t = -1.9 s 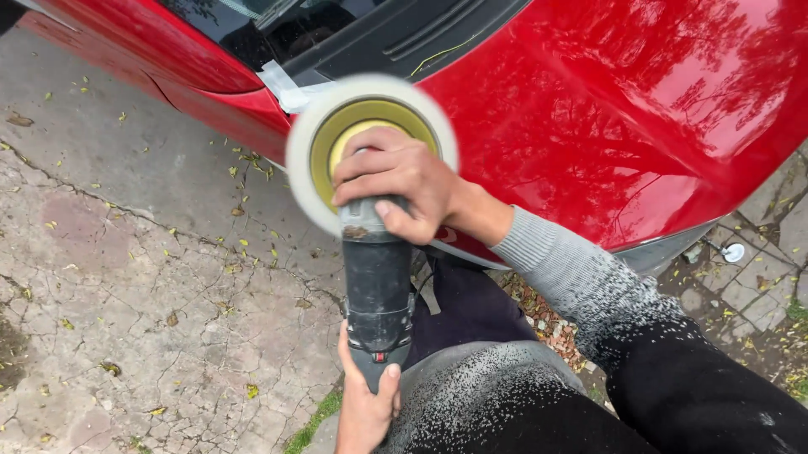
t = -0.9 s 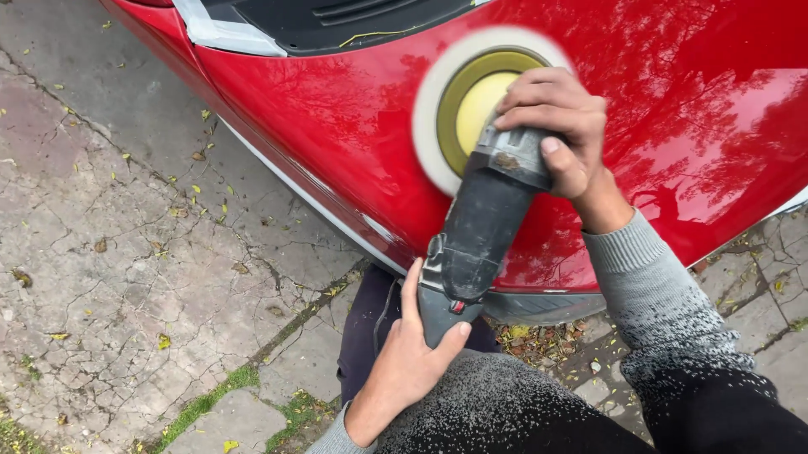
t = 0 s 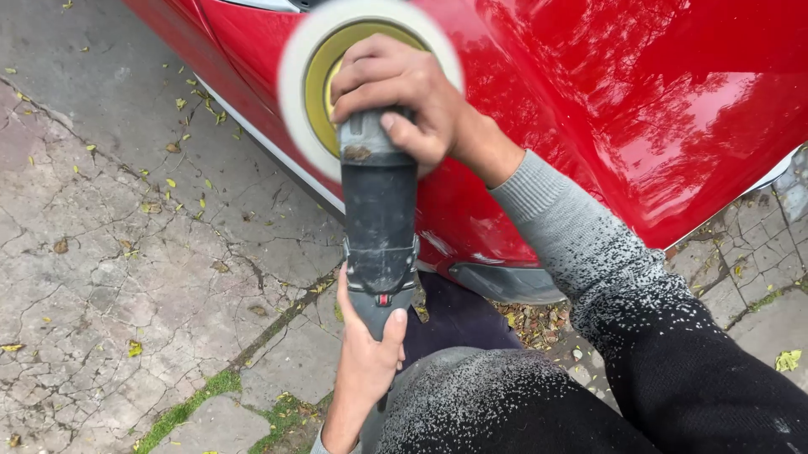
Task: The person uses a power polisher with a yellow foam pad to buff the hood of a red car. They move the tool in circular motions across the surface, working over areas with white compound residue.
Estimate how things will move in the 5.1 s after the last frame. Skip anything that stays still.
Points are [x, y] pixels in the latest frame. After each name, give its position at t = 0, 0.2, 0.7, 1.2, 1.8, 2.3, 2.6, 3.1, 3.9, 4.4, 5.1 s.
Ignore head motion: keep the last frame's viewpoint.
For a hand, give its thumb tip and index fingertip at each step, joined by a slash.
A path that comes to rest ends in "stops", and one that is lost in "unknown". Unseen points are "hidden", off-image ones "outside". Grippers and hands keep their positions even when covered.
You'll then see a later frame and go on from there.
power polisher with yellow and white pad: [376, 164] [428, 134] [439, 122] [276, 158] [534, 178] [574, 254] [419, 196] [442, 185] [497, 165] [515, 162] [413, 126]
left hand: [399, 309]/[339, 261] [430, 285]/[371, 226] [421, 296]/[364, 230] [332, 306]/[274, 270] [453, 311]/[429, 236] [425, 322]/[437, 272] [308, 269]/[299, 224] [310, 232]/[294, 176] [387, 195]/[415, 109] [410, 212]/[418, 127] [233, 133]/[272, 49]
right hand: [385, 131]/[346, 116] [454, 84]/[410, 65] [473, 60]/[427, 36] [267, 120]/[217, 105] [575, 149]/[549, 118] [617, 280]/[634, 250] [478, 210]/[488, 189] [512, 214]/[507, 192] [546, 190]/[539, 177] [568, 176]/[558, 164] [524, 174]/[502, 152]

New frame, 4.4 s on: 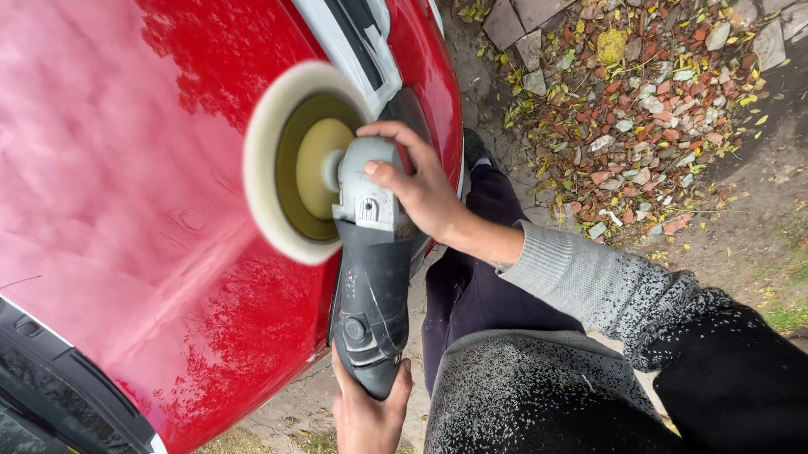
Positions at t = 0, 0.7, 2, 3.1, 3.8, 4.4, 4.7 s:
power polisher with yellow and white pad: [360, 217] [328, 332] [319, 313] [401, 172] [364, 353] [365, 423] [361, 439]
left hand: [406, 363]/[328, 327] [342, 446]/[286, 412] [351, 443]/[294, 401] [417, 337]/[344, 297] [461, 392]/[419, 388] [443, 428]/[436, 425] [442, 438]/[439, 436]
right hand: [371, 172]/[362, 138] [353, 317]/[343, 261] [336, 297]/[321, 238] [456, 136]/[433, 100] [339, 365]/[326, 345] [331, 451]/[327, 427] outside/[320, 440]

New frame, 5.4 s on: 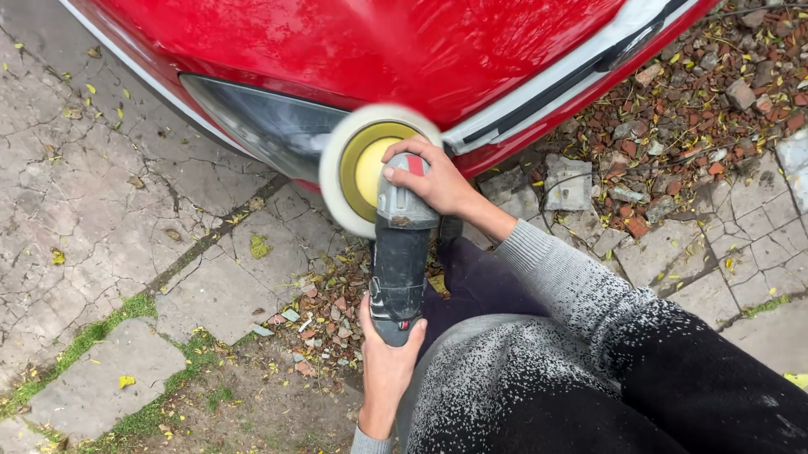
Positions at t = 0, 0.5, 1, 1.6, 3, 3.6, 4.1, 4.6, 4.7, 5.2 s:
power polisher with yellow and white pad: [401, 221] [393, 201] [271, 151] [187, 113] [108, 49] outside [193, 38] outside outside outside
left hand: [419, 322]/[363, 290] [406, 306]/[352, 271] [299, 270]/[251, 236] [143, 212]/[92, 150] outside outside outside outside outside [28, 3]/outside
right hand: [390, 176]/[388, 163] [383, 153]/[383, 143] [240, 107]/[251, 90] [190, 118]/[205, 85] [125, 62]/[159, 38] outside [214, 74]/[250, 60] outside outside outside

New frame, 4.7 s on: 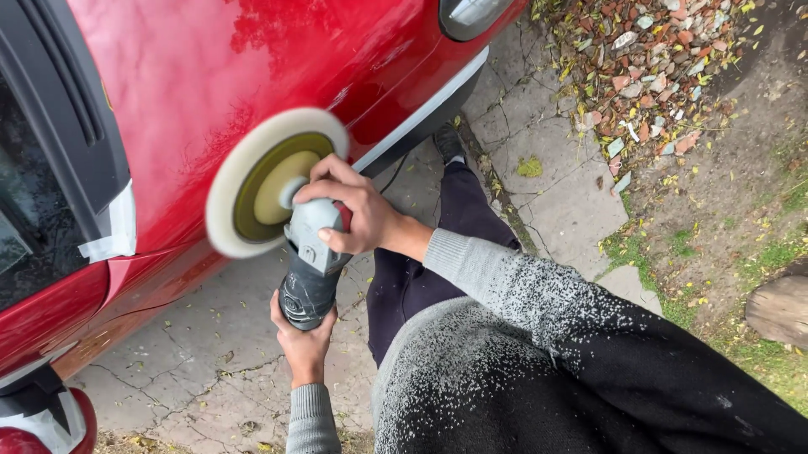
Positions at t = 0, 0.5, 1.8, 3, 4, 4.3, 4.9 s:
power polisher with yellow and white pad: [307, 227] [321, 203] [291, 197] [251, 259] [325, 216] [273, 269] [309, 203]
left hand: [335, 306]/[274, 290] [361, 292]/[302, 276] [383, 279]/[324, 269] [372, 299]/[326, 298] [426, 283]/[373, 272] [394, 295]/[351, 292] [422, 290]/[373, 274]
right hand: [323, 238]/[303, 199] [330, 211]/[312, 174] [256, 201]/[242, 164] [217, 295]/[199, 259] [296, 232]/[282, 203] [233, 313]/[213, 286] [246, 185]/[240, 162]

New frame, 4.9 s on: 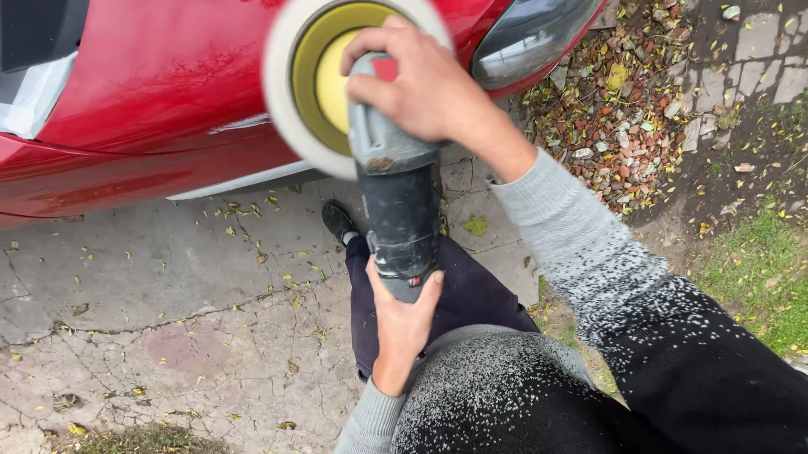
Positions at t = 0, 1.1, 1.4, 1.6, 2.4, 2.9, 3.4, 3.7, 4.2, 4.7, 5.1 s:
power polisher with yellow and white pad: [385, 141] [210, 213] [261, 213] [327, 185] [361, 168] [230, 226] [366, 169] [459, 148] [317, 214] [211, 251] [251, 231]
left hand: [436, 273]/[388, 243] [337, 301]/[338, 308] [370, 300]/[364, 297] [410, 286]/[388, 271] [411, 267]/[378, 244] [356, 290]/[334, 272] [415, 258]/[387, 238] [445, 245]/[412, 217] [368, 285]/[341, 265] [311, 309]/[280, 296] [321, 298]/[291, 281]
right hand: [355, 88]/[354, 67] [130, 214]/[142, 165] [199, 222]/[199, 179] [283, 180]/[283, 144] [346, 175]/[339, 133] [192, 280]/[176, 238] [345, 196]/[341, 155] [457, 147]/[455, 111] [296, 240]/[288, 203] [176, 288]/[157, 254] [220, 273]/[203, 234]

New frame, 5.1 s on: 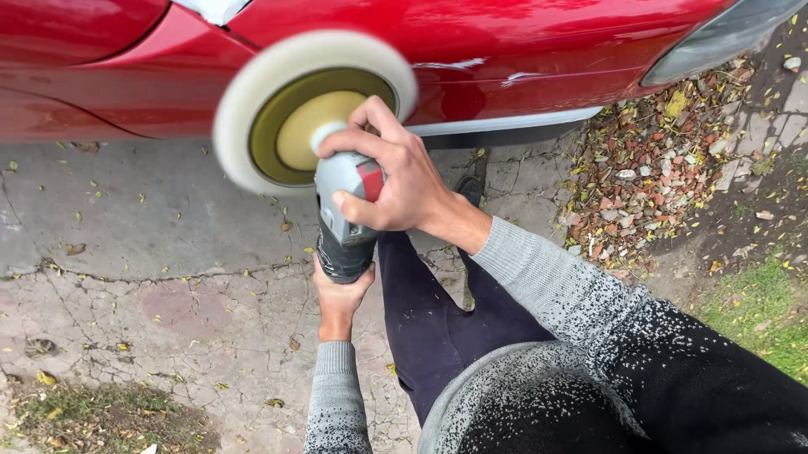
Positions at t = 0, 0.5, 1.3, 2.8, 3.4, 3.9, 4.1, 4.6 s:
power polisher with yellow and white pad: [338, 170] [503, 161] [443, 199] [573, 165] [333, 217] [328, 208] [401, 194] [550, 180]
left hand: [372, 263]/[340, 239] [419, 248]/[388, 201] [352, 272]/[321, 219] [463, 246]/[438, 198] [310, 282]/[268, 244] [342, 319]/[319, 287] [386, 310]/[362, 278] [481, 288]/[443, 254]
right hand: [343, 201]/[330, 154] [570, 170]/[547, 131] [535, 230]/[523, 182] [651, 178]/[629, 135] [380, 277]/[373, 212] [334, 259]/[335, 192] [422, 226]/[421, 166] [625, 167]/[599, 122]

